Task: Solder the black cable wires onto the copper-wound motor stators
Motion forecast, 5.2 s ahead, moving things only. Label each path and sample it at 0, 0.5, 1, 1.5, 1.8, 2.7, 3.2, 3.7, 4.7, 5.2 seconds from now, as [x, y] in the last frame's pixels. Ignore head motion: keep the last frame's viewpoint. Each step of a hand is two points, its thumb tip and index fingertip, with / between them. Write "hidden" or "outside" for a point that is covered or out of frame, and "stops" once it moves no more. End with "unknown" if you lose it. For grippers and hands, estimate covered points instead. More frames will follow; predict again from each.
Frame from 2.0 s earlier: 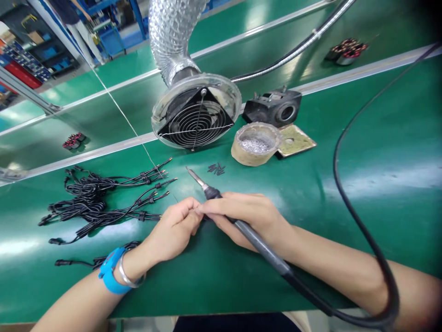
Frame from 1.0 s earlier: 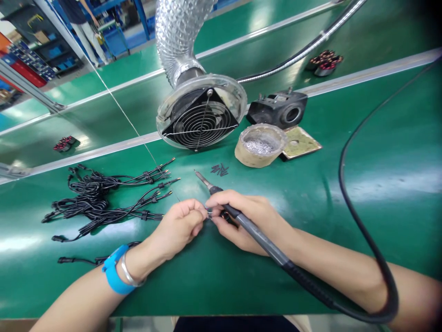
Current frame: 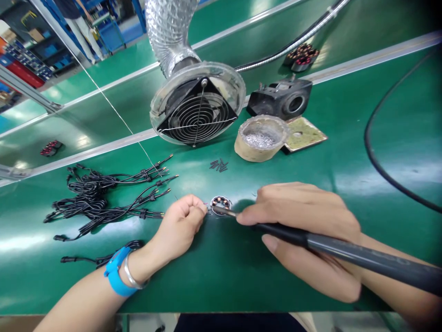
soldering iron: [319, 243] [328, 247] [309, 226] [259, 234] [253, 240] [250, 217] [325, 231] [322, 240] [306, 197] [249, 219]
left hand: [205, 206]/[201, 215] [206, 206]/[201, 216] [207, 205]/[202, 216] [209, 211]/[206, 225] [207, 208]/[203, 224] [208, 206]/[201, 218] stops
right hand: [270, 231]/[242, 227] [273, 233]/[247, 231] [255, 202]/[234, 189] [226, 210]/[212, 212] [224, 217]/[207, 217] [223, 209]/[212, 202] [261, 217]/[234, 206] [269, 229]/[248, 228] [269, 175]/[255, 165] [226, 205]/[219, 207]

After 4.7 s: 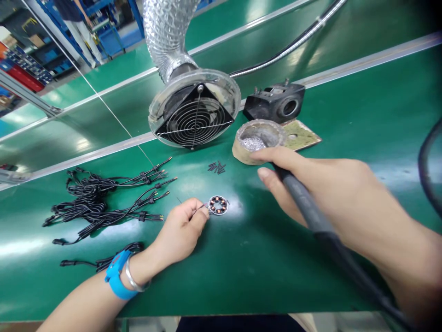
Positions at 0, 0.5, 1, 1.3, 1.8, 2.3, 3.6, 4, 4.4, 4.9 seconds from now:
soldering iron: [300, 198] [246, 220] [246, 226] [240, 229] [238, 231] [234, 232] hidden [352, 172] [361, 177] [342, 191]
copper-wound stator: [218, 205] [216, 207] [216, 214] [212, 216] [214, 215] [212, 219] [217, 217] stops
bundled black cable: [133, 248] [128, 246] [127, 247] [126, 248] [122, 252] [119, 257] stops
bunch of copper-wound stators: [259, 74] [259, 74] [259, 74] [259, 74] [259, 74] [259, 74] [108, 124] [114, 120] [159, 183] [199, 173]
left hand: [207, 208]/[202, 222] [204, 209]/[203, 219] [209, 218]/[209, 232] [203, 217]/[204, 228] [199, 219]/[205, 225] [197, 225]/[197, 238] [115, 129]/[106, 123] [122, 123]/[116, 120] [168, 181]/[168, 167] [209, 178]/[204, 161]
right hand: [265, 177]/[251, 167] [224, 207]/[217, 209] [221, 216]/[210, 213] [221, 217]/[207, 214] [219, 218]/[206, 215] [217, 221]/[204, 219] unknown

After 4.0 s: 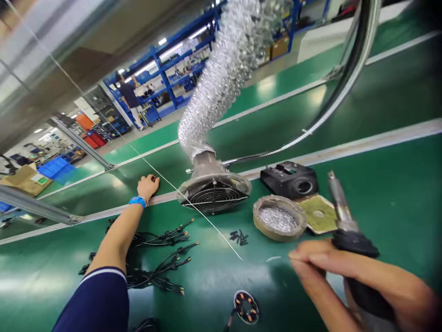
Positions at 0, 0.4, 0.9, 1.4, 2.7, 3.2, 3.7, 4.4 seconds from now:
soldering iron: [373, 304] [376, 316] [364, 327] outside [276, 328] [270, 323] [276, 324] [276, 329]
bunch of copper-wound stators: [153, 180] [185, 251] [224, 243] [233, 250] [231, 241] stops
red-wound stator: hidden hidden hidden [219, 253] [235, 301] [242, 304] [243, 306] [239, 307]
left hand: [159, 181]/[154, 178] [193, 250]/[193, 233] [234, 251]/[228, 230] [228, 261]/[227, 249] [222, 306]/[230, 281] [225, 299]/[232, 296] [224, 303]/[233, 295] [224, 306]/[225, 312]
right hand: [302, 268]/[311, 260] [301, 254]/[309, 250] [301, 263]/[304, 268] [292, 273]/[294, 278] [250, 324]/[236, 291] [247, 317]/[232, 289] [251, 317]/[237, 295] [254, 314]/[238, 298]

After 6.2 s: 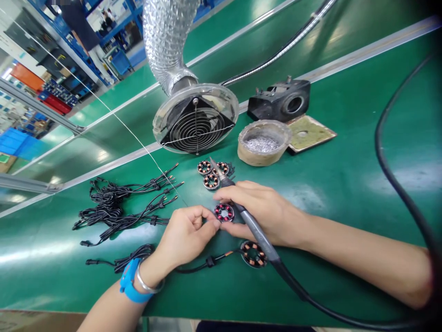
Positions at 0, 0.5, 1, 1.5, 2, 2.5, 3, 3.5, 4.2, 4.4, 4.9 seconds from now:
soldering iron: [249, 219] [249, 224] [250, 227] [248, 218] [247, 217] [249, 220] [252, 232] [257, 238] [258, 220] [256, 221] [250, 227]
red-wound stator: [224, 213] [223, 217] [223, 219] [229, 208] [229, 207] [229, 207] [221, 218] [215, 222] [221, 212] stops
bundled black cable: hidden hidden hidden hidden [111, 226] [115, 231] [118, 253] [129, 248] [135, 240] stops
left hand: [221, 222]/[214, 229] [213, 217]/[208, 225] [220, 210]/[209, 221] [133, 209]/[139, 211] [127, 208]/[128, 207] [146, 198]/[144, 207] [185, 242]/[180, 251] [202, 209]/[214, 215] [212, 208]/[213, 212] [207, 205]/[209, 215] [217, 217]/[222, 220]
right hand: [224, 219]/[218, 202] [224, 225]/[215, 206] [226, 223]/[215, 210] [229, 214]/[216, 200] [227, 213]/[215, 198] [227, 213]/[215, 200] [219, 228]/[211, 209] [219, 223]/[212, 213] [223, 210]/[217, 195] [222, 213]/[215, 198] [219, 215]/[209, 208]

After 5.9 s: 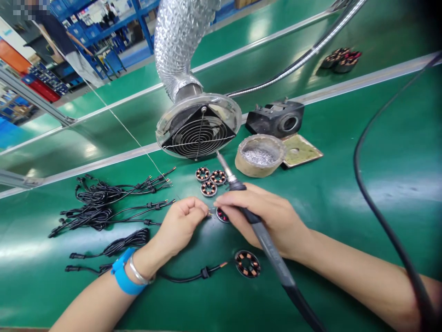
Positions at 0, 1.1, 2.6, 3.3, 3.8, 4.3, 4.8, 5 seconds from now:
soldering iron: [261, 232] [303, 206] [272, 228] [260, 238] [254, 224] [316, 227] [316, 233] [313, 236]
bundled black cable: [127, 243] [131, 239] [131, 240] [132, 240] [132, 238] stops
right hand: [230, 207]/[219, 205] [255, 203]/[250, 207] [231, 205]/[217, 197] [228, 212]/[210, 209] [226, 208]/[212, 201] [260, 215]/[239, 207] [264, 224]/[248, 223] [265, 225]/[248, 227]

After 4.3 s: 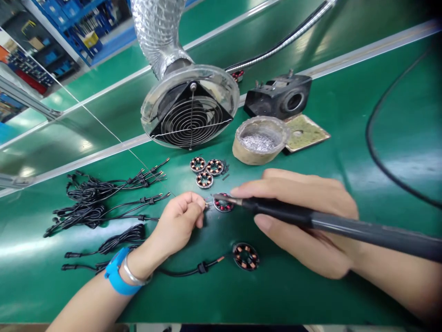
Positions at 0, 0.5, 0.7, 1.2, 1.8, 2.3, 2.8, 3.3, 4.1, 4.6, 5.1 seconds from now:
soldering iron: [325, 222] [323, 229] [320, 231] [330, 235] [265, 235] [259, 238] [253, 218] [283, 227] [329, 230] [374, 216] [258, 225]
right hand: [258, 209]/[234, 202] [263, 219]/[245, 219] [265, 219]/[245, 223] [260, 208]/[242, 201] [228, 209]/[211, 209] [224, 212]/[209, 211] [221, 202]/[206, 193] [235, 201]/[215, 188] [262, 221]/[244, 221] [285, 193]/[269, 179] [229, 202]/[222, 202]

